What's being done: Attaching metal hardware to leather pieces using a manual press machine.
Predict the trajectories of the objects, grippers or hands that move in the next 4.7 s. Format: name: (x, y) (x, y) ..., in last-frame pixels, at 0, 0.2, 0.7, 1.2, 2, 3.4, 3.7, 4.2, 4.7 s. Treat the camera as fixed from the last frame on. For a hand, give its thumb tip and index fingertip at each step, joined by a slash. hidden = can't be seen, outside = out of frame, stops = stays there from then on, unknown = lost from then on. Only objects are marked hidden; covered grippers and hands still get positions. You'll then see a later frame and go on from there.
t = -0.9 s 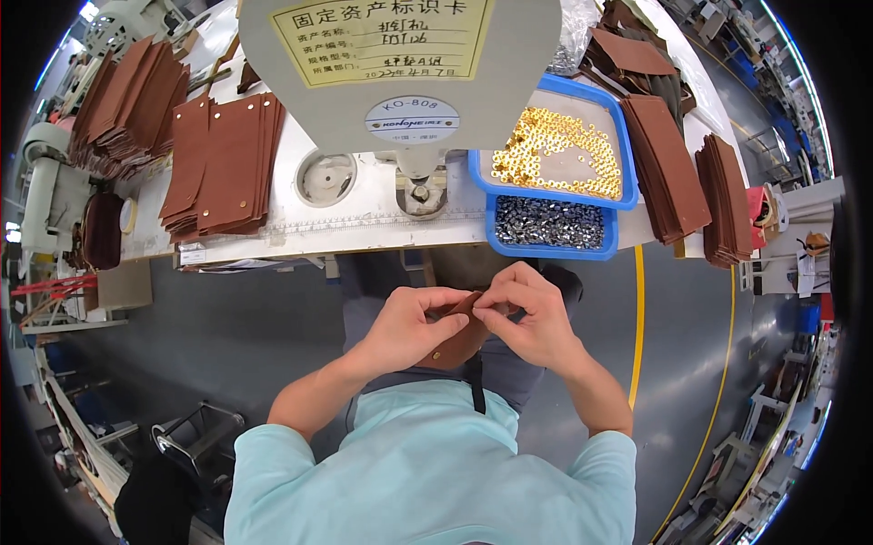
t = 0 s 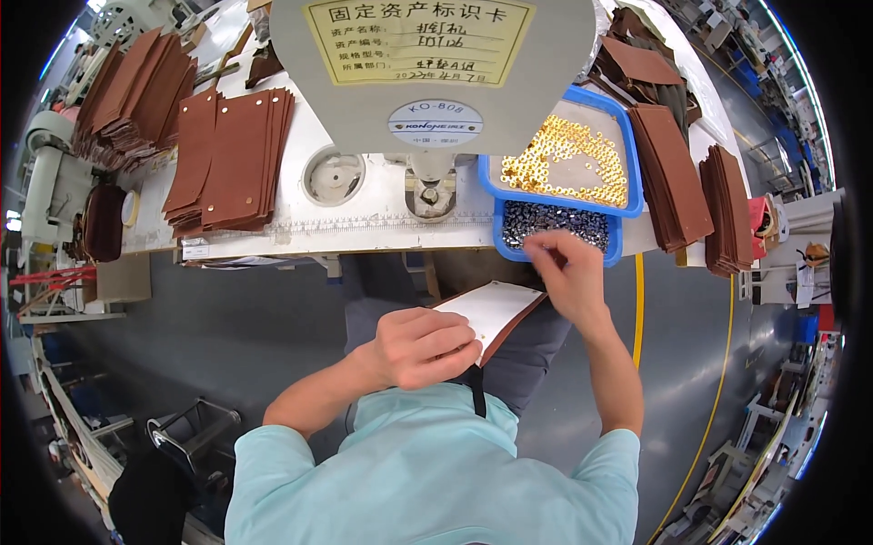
brown leather panel with white backing: (480, 320) (481, 320) (484, 320) (484, 319) (486, 335) (262, 158) (288, 148) (309, 164) (309, 164)
left hand: (471, 345)/(472, 345) (476, 348)/(472, 352) (475, 345)/(476, 344) (472, 342)/(478, 338) (491, 341)/(495, 320) (291, 83)/(287, 77) (319, 107)/(306, 85) (356, 218)/(330, 176) (439, 310)/(443, 294)
right hand: (531, 253)/(529, 248) (510, 319)/(505, 310) (499, 334)/(493, 329) (498, 331)/(486, 323) (495, 339)/(510, 321) (468, 325)/(463, 294) (537, 301)/(537, 285) (668, 211)/(696, 192) (666, 209)/(699, 195)

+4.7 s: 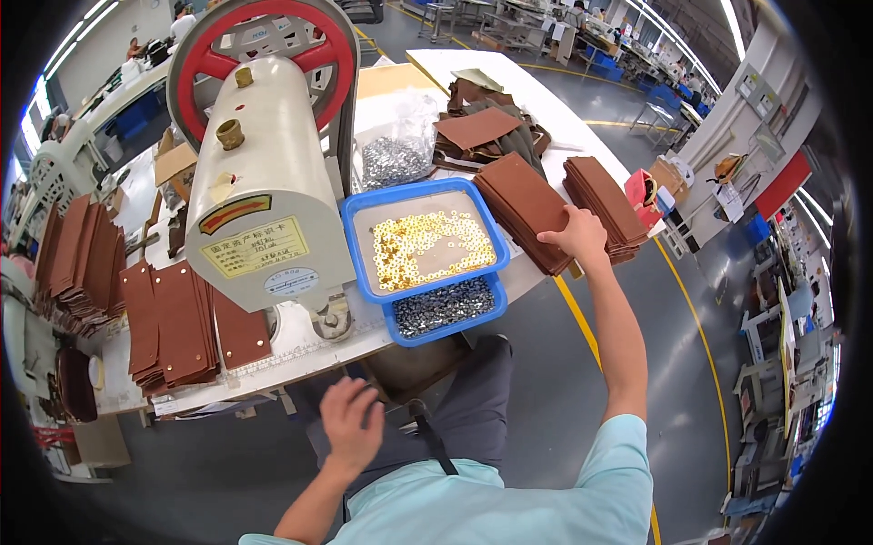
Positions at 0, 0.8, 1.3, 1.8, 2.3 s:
brown leather panel with white backing: (527, 202) (549, 205) (412, 381) (401, 400) (393, 409)
left hand: (375, 408)/(371, 394) (445, 410)/(430, 368) (400, 355)/(403, 341) (383, 365)/(392, 354) (392, 369)/(401, 351)
right hand: (541, 241)/(568, 210) (555, 267)/(553, 243) (454, 309)/(455, 293) (461, 241)/(459, 239) (412, 363)/(407, 357)

